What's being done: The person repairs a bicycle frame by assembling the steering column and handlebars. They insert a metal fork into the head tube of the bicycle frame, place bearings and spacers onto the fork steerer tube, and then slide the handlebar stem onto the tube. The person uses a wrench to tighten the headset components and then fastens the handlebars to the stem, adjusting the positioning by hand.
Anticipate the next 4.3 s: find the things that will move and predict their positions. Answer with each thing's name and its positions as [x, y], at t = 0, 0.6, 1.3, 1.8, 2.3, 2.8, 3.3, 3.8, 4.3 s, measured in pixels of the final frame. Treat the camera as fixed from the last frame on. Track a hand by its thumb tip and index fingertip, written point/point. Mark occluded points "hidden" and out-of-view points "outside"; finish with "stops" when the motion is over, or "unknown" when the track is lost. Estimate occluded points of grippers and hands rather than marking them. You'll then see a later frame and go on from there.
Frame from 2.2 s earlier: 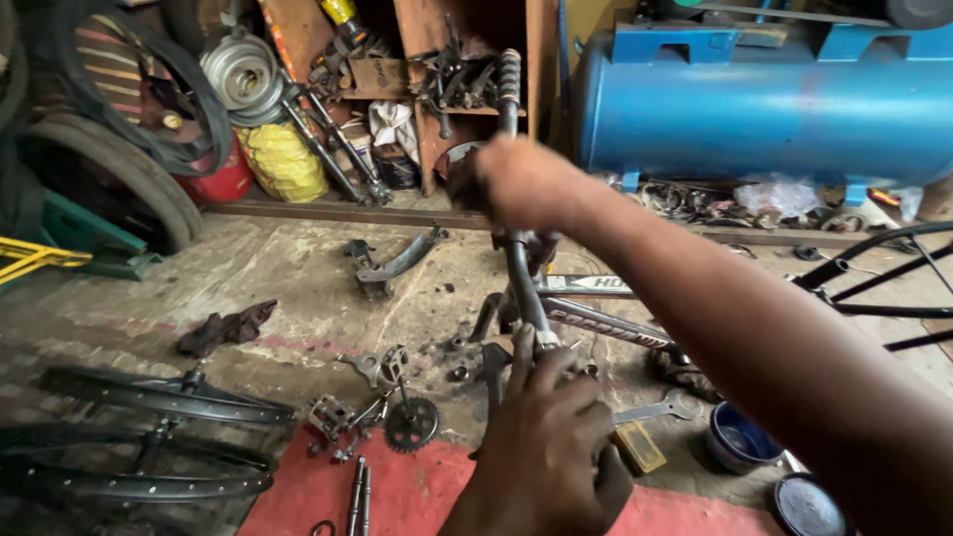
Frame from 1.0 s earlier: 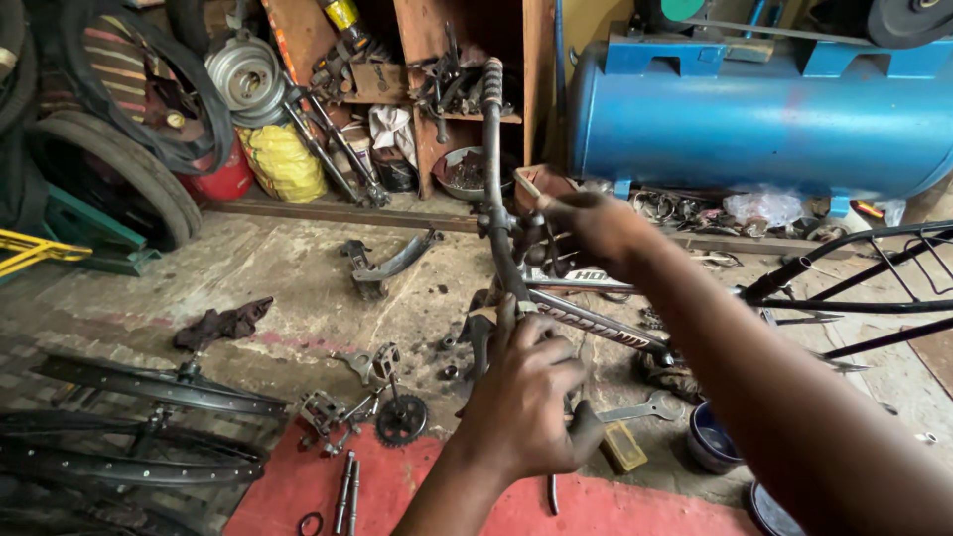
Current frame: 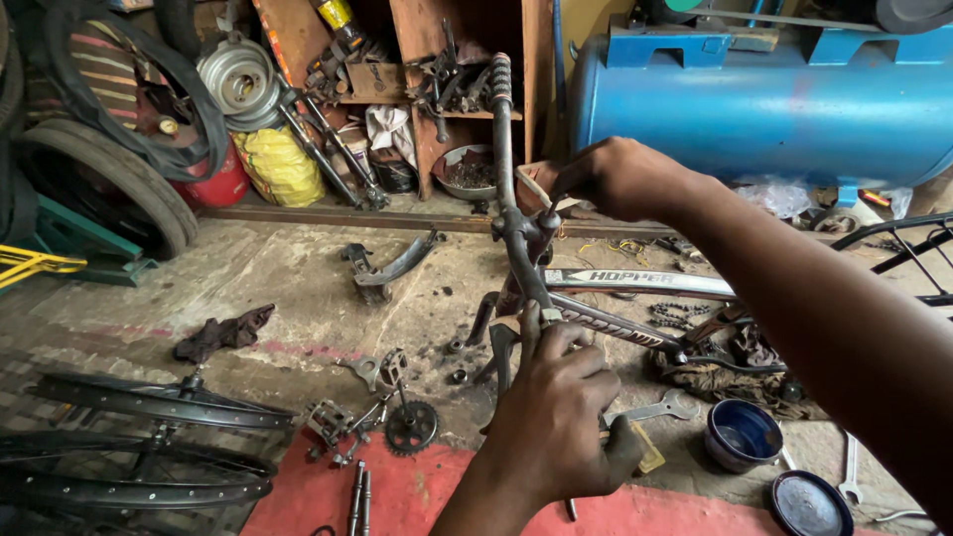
metal Allen key: [558, 198] [561, 196] [558, 197] [561, 201] [563, 201] [561, 201] [567, 200] [566, 213] [579, 177]
left hand: [628, 437]/[603, 405] [625, 437]/[601, 409] [629, 445]/[604, 411] [631, 443]/[610, 408] [638, 445]/[615, 406] [633, 457]/[611, 410] [631, 451]/[606, 410] [628, 435]/[603, 413] [619, 451]/[595, 433]
right hand: [564, 185]/[554, 190] [567, 177]/[559, 190] [565, 187]/[559, 193] [603, 186]/[571, 194] [588, 192]/[551, 204] [604, 196]/[598, 203] [585, 199]/[557, 206] [571, 200]/[560, 206] [583, 178]/[577, 177]

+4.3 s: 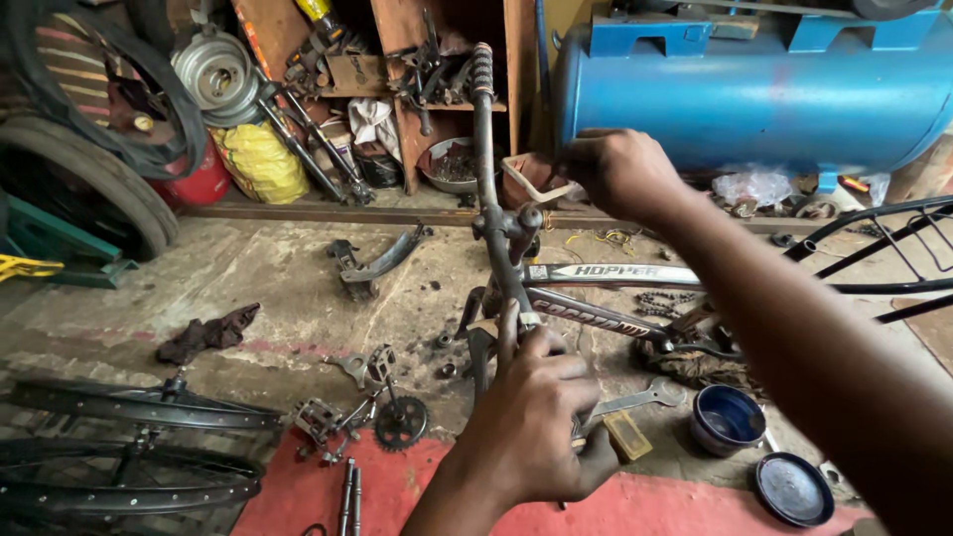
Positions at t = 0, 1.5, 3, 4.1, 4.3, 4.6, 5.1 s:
black bicycle frame with fork and handlebar: [539, 286] [536, 286] [539, 290] [548, 284] [551, 280] [564, 288] [555, 288]
metal Allen key: [560, 167] [561, 188] [544, 195] [565, 179] [633, 154] [629, 159] [622, 140]
right hand: [564, 168]/[558, 167] [541, 203]/[541, 193] [549, 194]/[551, 203] [556, 203]/[544, 178] [550, 197]/[557, 184] [545, 200]/[546, 196] [556, 189]/[551, 190]

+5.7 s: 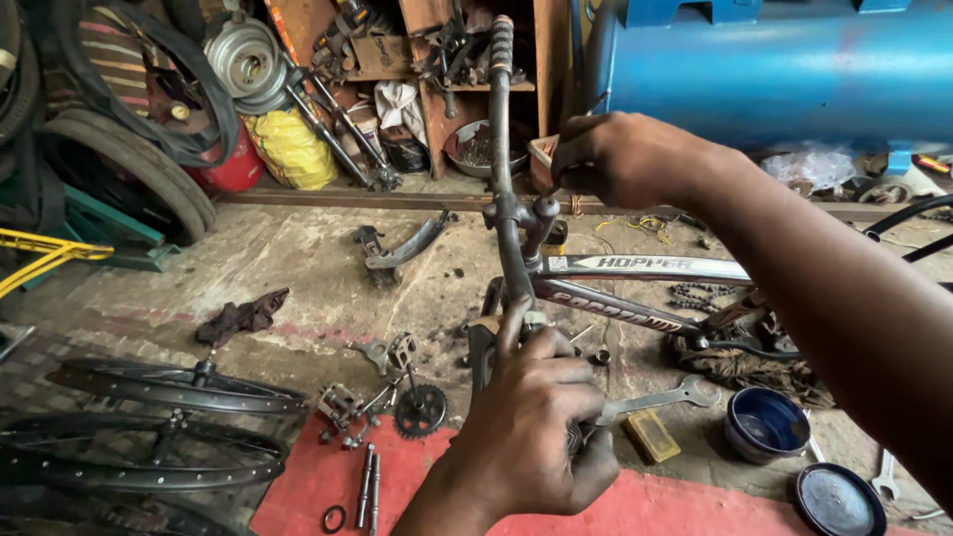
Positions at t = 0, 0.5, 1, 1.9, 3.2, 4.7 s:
black bicycle frame with fork and handlebar: [554, 278] [556, 279] [553, 281] [603, 281] [602, 223] [617, 218]
metal Allen key: [572, 161] [563, 157] [555, 182] [639, 124] hidden hidden
left hand: [600, 446]/[595, 428] [600, 448]/[584, 435] [597, 447]/[581, 435] [617, 402]/[596, 403] [592, 138]/[584, 167] [550, 112]/[536, 100]
right hand: [578, 178]/[573, 185] [567, 176]/[564, 182] [574, 186]/[579, 192] [633, 141]/[636, 147] [666, 286]/[665, 282] [719, 253]/[731, 256]

